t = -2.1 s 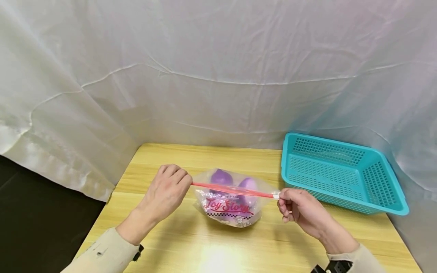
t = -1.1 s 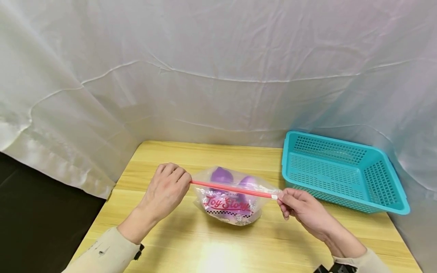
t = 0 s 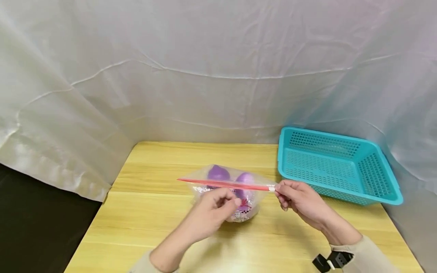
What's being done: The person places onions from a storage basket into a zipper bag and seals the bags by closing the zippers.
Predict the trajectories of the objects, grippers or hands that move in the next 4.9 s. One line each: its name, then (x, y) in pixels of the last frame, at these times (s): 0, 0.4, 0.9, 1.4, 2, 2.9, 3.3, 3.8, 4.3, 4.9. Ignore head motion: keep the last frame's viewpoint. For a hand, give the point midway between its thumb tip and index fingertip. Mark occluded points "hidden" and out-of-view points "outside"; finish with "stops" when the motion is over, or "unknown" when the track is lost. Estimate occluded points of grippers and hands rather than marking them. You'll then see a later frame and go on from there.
clear Toy Story zipper bag of purple onions: (227, 191) (226, 191) (226, 191) (226, 192) (228, 190) (230, 190) (232, 190) (234, 190) (236, 191) (238, 191)
left hand: (240, 206) (273, 204) (274, 194) (275, 193) (262, 191) (260, 188) (257, 186) (253, 184) (246, 181) (234, 178)
right hand: (276, 192) (278, 194) (278, 198) (280, 196) (273, 191) (278, 190) (280, 190) (283, 187) (283, 184) (286, 180)

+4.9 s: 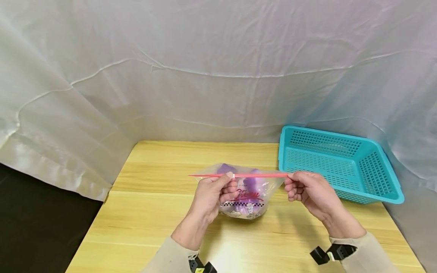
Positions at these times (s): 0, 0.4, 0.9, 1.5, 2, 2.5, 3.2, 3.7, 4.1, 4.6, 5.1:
clear Toy Story zipper bag of purple onions: (240, 190) (240, 190) (240, 190) (240, 190) (239, 190) (238, 190) (228, 199) (214, 201) (206, 189) (207, 183) (206, 177)
left hand: (235, 177) (229, 178) (219, 176) (212, 175) (205, 175) (200, 175) (185, 180) (172, 174) (168, 158) (202, 167) (223, 175)
right hand: (287, 179) (288, 179) (288, 179) (288, 177) (289, 177) (289, 177) (283, 186) (262, 176) (246, 159) (241, 152) (241, 151)

